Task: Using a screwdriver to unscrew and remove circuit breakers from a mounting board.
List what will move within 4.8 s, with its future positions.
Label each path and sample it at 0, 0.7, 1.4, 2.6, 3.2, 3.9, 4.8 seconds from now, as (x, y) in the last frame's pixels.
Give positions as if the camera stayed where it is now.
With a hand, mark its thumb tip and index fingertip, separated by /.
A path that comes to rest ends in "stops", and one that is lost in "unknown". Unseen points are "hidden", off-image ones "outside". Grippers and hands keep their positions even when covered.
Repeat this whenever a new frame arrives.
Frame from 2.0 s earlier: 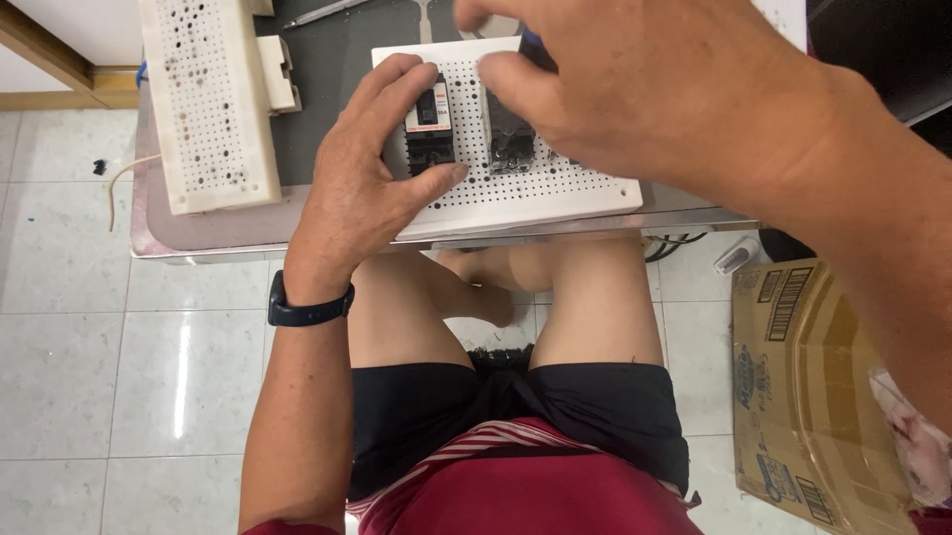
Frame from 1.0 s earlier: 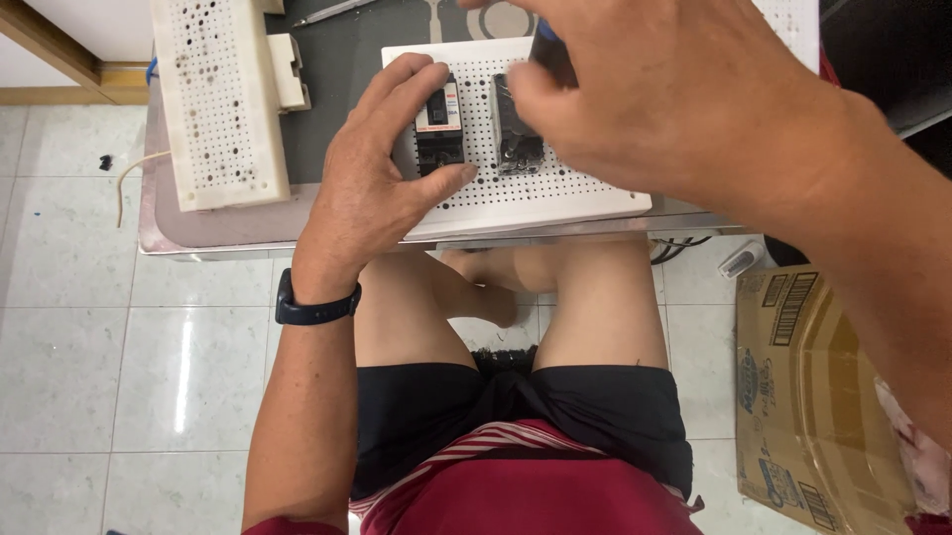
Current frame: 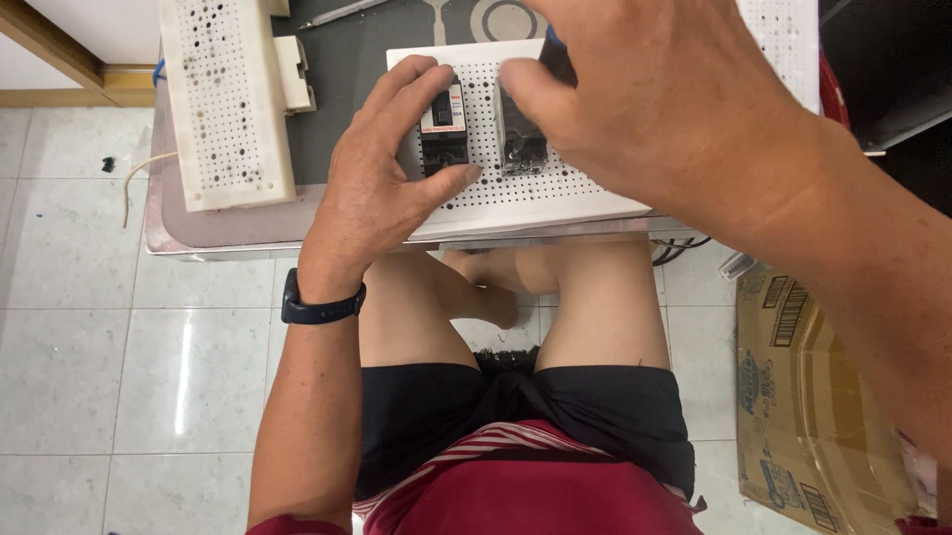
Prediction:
blue and black screwdriver: (553, 56) (533, 68) (625, 45) (626, 86) (608, 115) (636, 86) (615, 93)
right hand: (549, 55)/(566, 39) (560, 92)/outside (628, 64)/(605, 46) (638, 93)/(558, 11) (591, 115)/(531, 75) (626, 84)/(582, 34) (603, 97)/(585, 61)

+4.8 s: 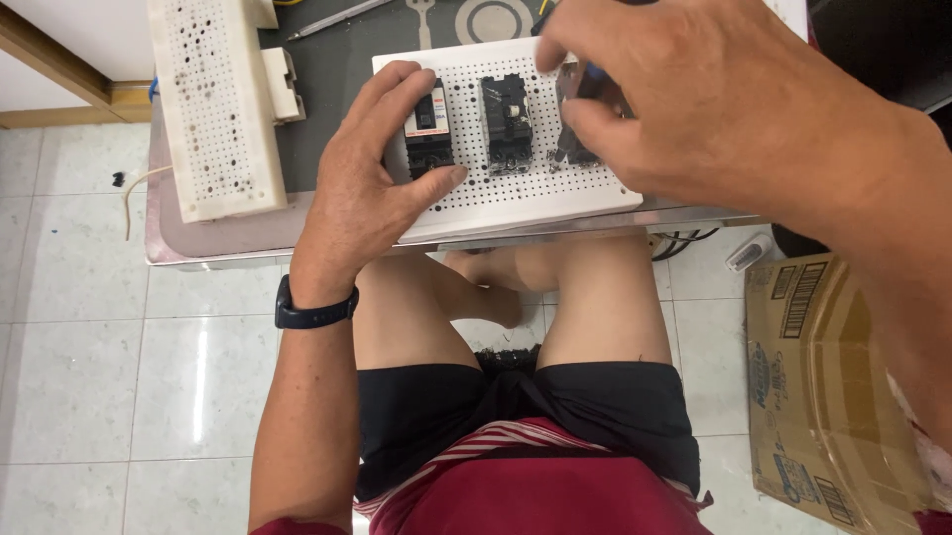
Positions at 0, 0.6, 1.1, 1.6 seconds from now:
blue and black screwdriver: (591, 89) (593, 88) (602, 89) (623, 90)
white perforated mounting board with circuit breakers: (506, 137) (504, 137) (514, 141) (535, 144)
right hand: (578, 94)/(559, 59) (585, 97)/(525, 43) (607, 102)/(533, 43) (586, 100)/(560, 28)

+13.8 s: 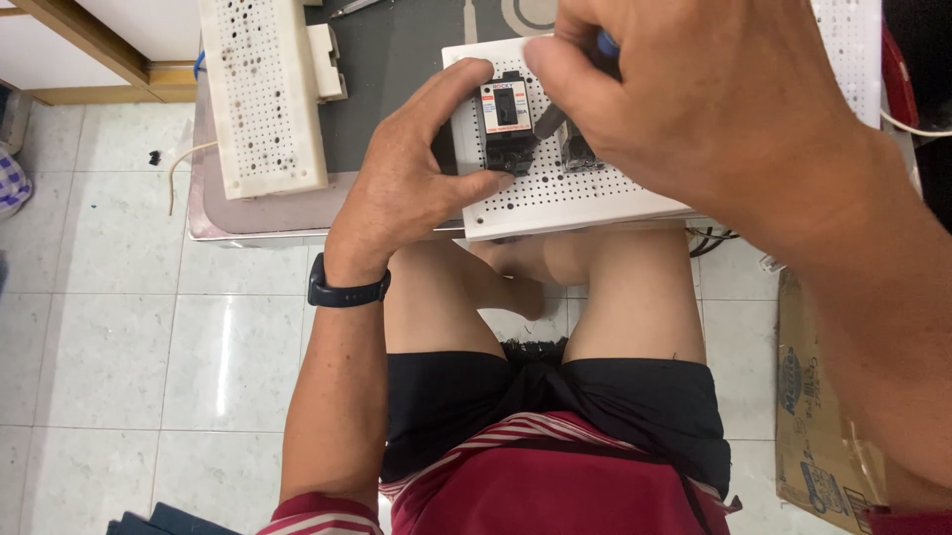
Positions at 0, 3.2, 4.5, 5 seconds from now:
blue and black screwdriver: (592, 65) (561, 66) (561, 69) (568, 60)
right hand: (560, 35)/(600, 56) (566, 80)/(452, 24) (563, 66)/(455, 9) (544, 50)/(505, 27)

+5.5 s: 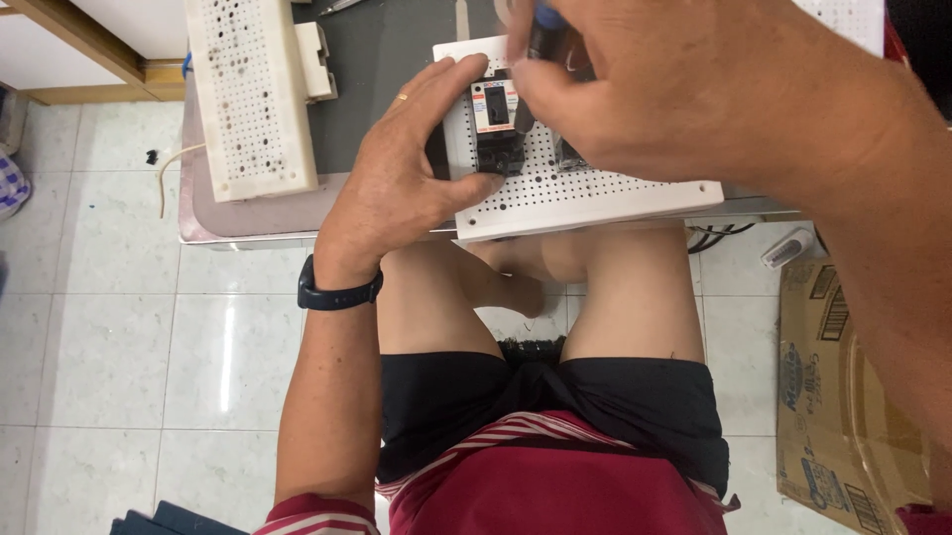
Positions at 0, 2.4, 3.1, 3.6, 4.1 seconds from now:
blue and black screwdriver: (541, 48) (545, 54) (557, 66) (561, 47) (552, 58)
right hand: (534, 52)/(539, 53) (506, 81)/(540, 52) (555, 57)/(488, 27) (511, 48)/(552, 24) (565, 61)/(484, 9)

